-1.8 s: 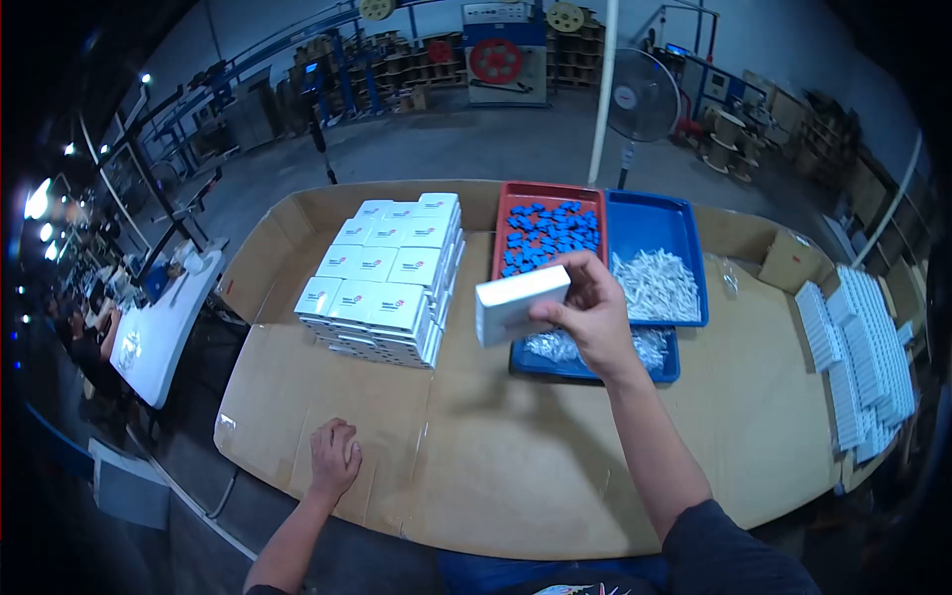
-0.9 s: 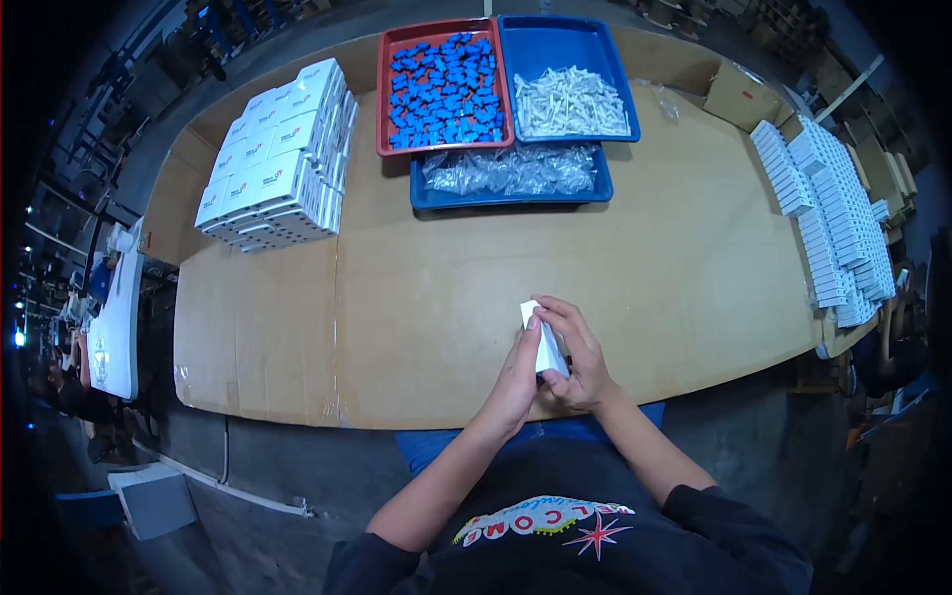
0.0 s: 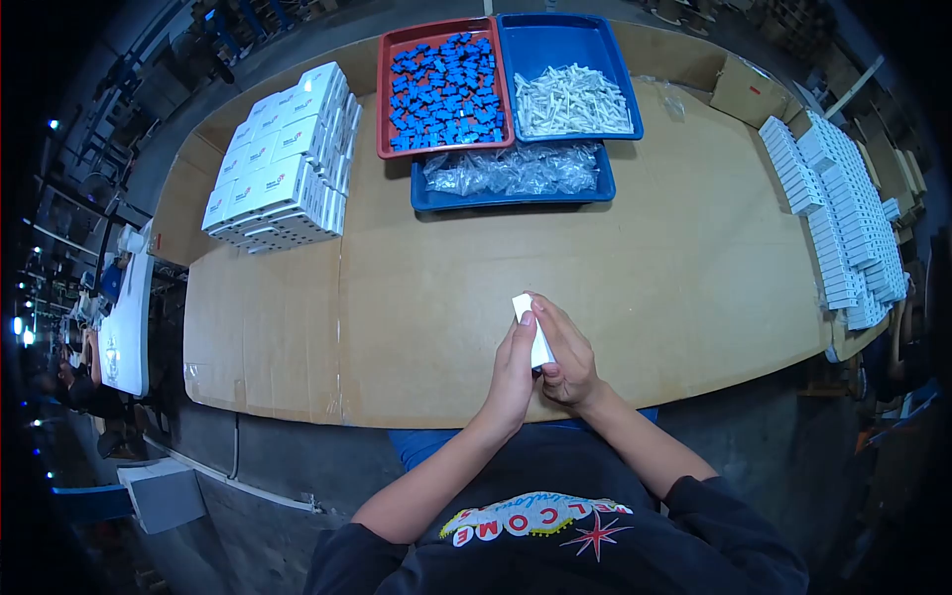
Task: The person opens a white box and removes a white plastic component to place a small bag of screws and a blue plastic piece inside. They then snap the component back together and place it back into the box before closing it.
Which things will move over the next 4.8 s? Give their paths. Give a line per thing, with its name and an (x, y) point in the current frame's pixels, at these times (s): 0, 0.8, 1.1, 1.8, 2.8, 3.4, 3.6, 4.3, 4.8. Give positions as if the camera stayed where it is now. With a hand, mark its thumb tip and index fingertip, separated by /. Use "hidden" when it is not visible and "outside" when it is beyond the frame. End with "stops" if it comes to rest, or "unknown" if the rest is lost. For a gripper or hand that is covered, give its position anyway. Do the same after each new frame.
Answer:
white plastic box with lid: (533, 332) (497, 313) (494, 320) (494, 324) (485, 333) (489, 347) (492, 348) (498, 321) (523, 341)
left hand: (521, 312)/(546, 318) (496, 307)/(487, 276) (488, 322)/(481, 281) (490, 329)/(483, 287) (505, 359)/(471, 295) (488, 370)/(476, 306) (489, 369)/(481, 307) (502, 356)/(478, 280) (488, 316)/(533, 309)
right hand: (544, 368)/(535, 303) (510, 352)/(506, 307) (511, 352)/(505, 309) (514, 351)/(506, 311) (496, 344)/(489, 306) (503, 350)/(489, 319) (506, 350)/(492, 320) (527, 327)/(506, 309) (512, 376)/(517, 312)

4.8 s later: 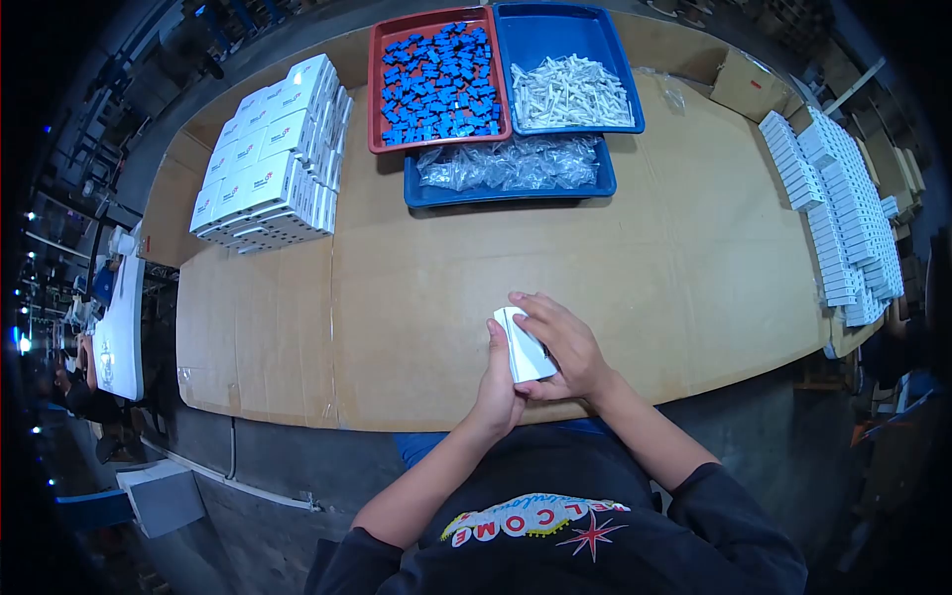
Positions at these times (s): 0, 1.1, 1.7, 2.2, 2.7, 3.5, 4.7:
white plastic box with lid: (524, 345) (508, 328) (498, 328) (494, 332) (510, 324) (499, 325) (495, 337)
left hand: (487, 320)/(533, 310) (488, 322)/(507, 298) (484, 317)/(506, 317) (476, 320)/(505, 326) (532, 358)/(484, 285) (487, 353)/(482, 283) (512, 360)/(472, 286)
right hand: (513, 383)/(518, 316) (539, 333)/(526, 289) (519, 353)/(509, 317) (517, 357)/(507, 322) (536, 320)/(521, 304) (507, 362)/(510, 314) (499, 345)/(506, 304)

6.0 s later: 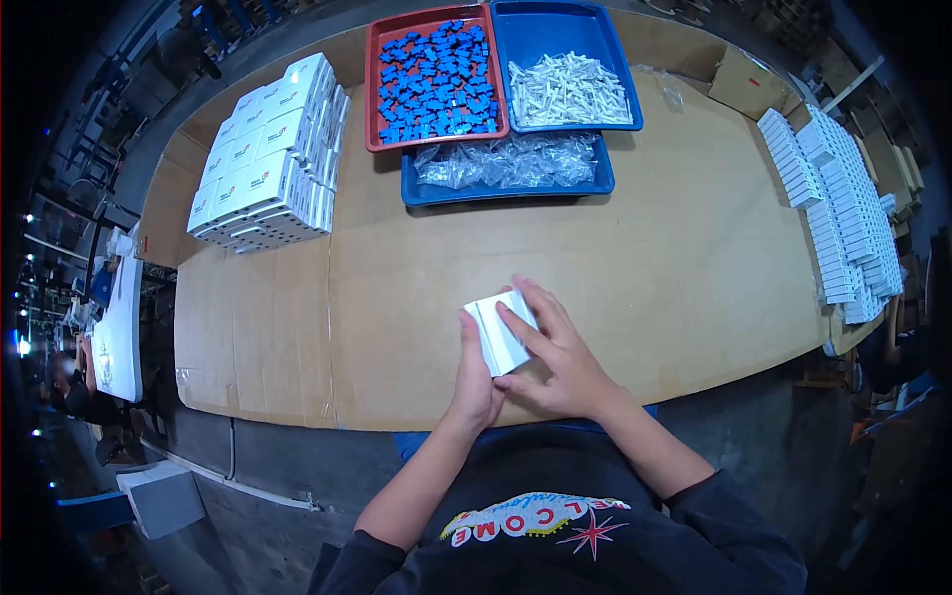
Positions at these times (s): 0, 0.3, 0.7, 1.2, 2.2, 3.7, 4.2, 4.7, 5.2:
white plastic box with lid: (501, 332) (519, 341) (522, 343) (496, 322) (485, 332) (491, 326) (498, 327) (491, 339) (493, 345)
left hand: (459, 311)/(504, 291) (481, 313)/(528, 303) (487, 316)/(531, 313) (467, 308)/(487, 288) (466, 322)/(497, 319) (479, 336)/(471, 279) (515, 344)/(474, 278) (520, 374)/(473, 294) (496, 375)/(483, 303)
right hand: (501, 382)/(499, 309) (509, 386)/(515, 309) (515, 391)/(518, 308) (523, 359)/(510, 308) (509, 358)/(505, 326) (505, 354)/(505, 310) (523, 327)/(512, 298) (499, 339)/(494, 309) (506, 352)/(499, 314)

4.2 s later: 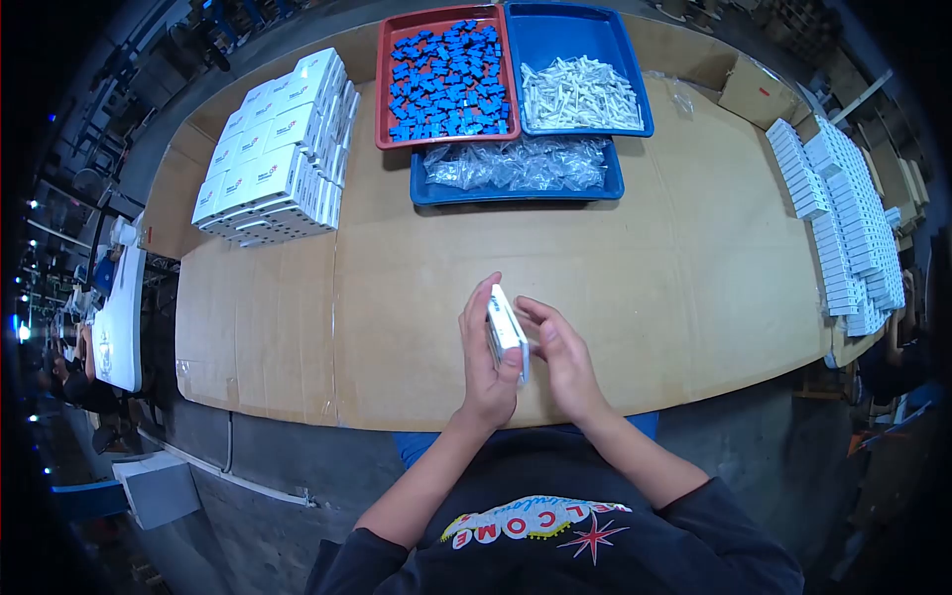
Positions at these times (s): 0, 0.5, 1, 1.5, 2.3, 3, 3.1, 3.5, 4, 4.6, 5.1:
white plastic box with lid: (506, 330) (498, 342) (500, 348) (503, 334) (532, 356) (504, 326) stops
left hand: (523, 348)/(483, 280) (527, 378)/(481, 296) (503, 378)/(491, 305) (524, 379)/(473, 284) (499, 328)/(536, 323) (481, 317)/(511, 306) (484, 316)/(502, 307) (487, 322)/(508, 319) (484, 320)/(501, 309) (499, 315)/(496, 283) (497, 335)/(495, 285)
right hand: (530, 331)/(520, 301) (506, 342)/(501, 312) (513, 355)/(506, 317) (523, 340)/(506, 307) (520, 404)/(534, 316) (525, 361)/(519, 314) (523, 359)/(519, 316) (523, 359)/(519, 321) (520, 363)/(515, 327) (513, 349)/(517, 301) (519, 358)/(518, 313)

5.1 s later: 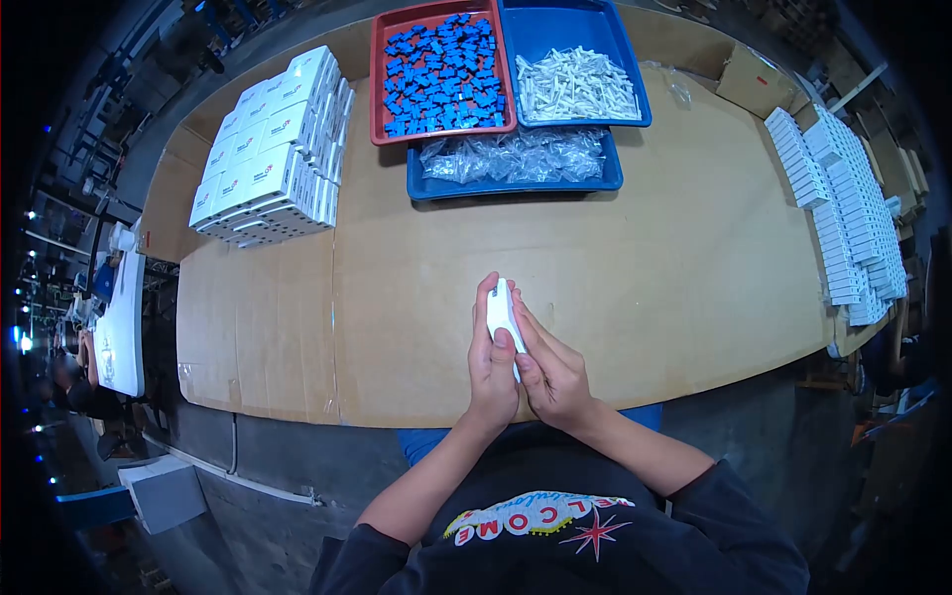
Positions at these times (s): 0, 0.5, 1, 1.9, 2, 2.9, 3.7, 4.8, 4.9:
white plastic box with lid: (504, 321) (516, 322) (493, 339) (489, 322) (506, 330) (526, 344) (497, 316) (496, 313) (511, 311)
left hand: (497, 330)/(494, 279) (539, 351)/(492, 277) (515, 374)/(476, 294) (472, 333)/(477, 280) (468, 311)/(505, 287) (495, 313)/(539, 311) (488, 308)/(498, 292) (507, 320)/(475, 271) (531, 343)/(485, 269)
right hand: (520, 352)/(518, 306) (535, 314)/(515, 301) (501, 341)/(493, 310) (514, 351)/(512, 299) (507, 376)/(511, 296) (526, 392)/(524, 305) (522, 350)/(516, 307) (526, 334)/(524, 294) (536, 310)/(527, 295)

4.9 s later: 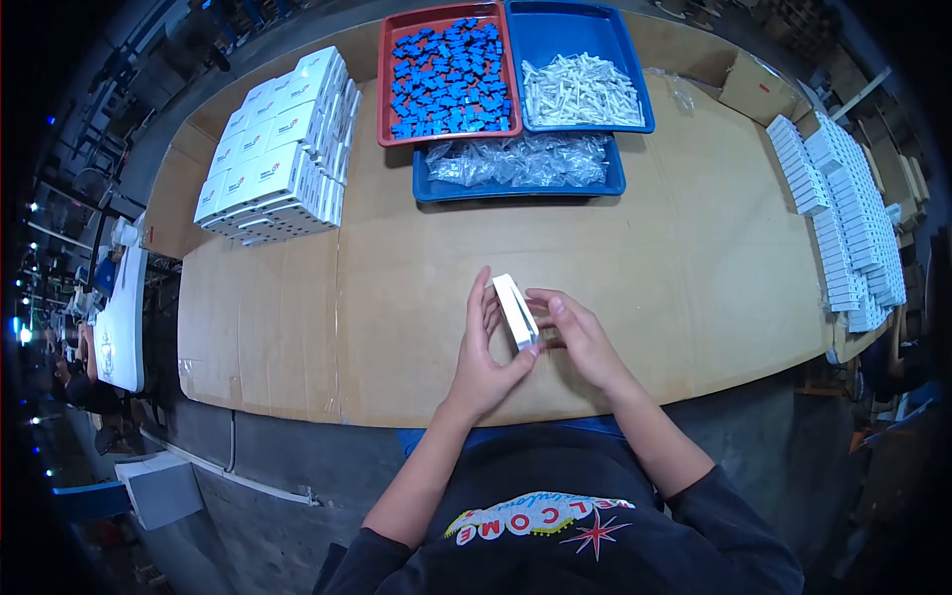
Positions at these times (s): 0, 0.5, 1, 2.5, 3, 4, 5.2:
white plastic box with lid: (515, 312) (508, 319) (510, 323) (490, 333) (508, 332) (542, 326) (532, 306)
left hand: (533, 344)/(490, 271) (513, 315)/(495, 274) (499, 322)/(499, 278) (482, 355)/(476, 293) (472, 304)/(513, 296) (488, 308)/(532, 298) (520, 346)/(509, 313)
right hand: (540, 312)/(530, 297) (517, 333)/(516, 298) (522, 338)/(519, 302) (499, 340)/(494, 305) (507, 377)/(500, 305) (591, 319)/(553, 269) (550, 187)/(553, 176)

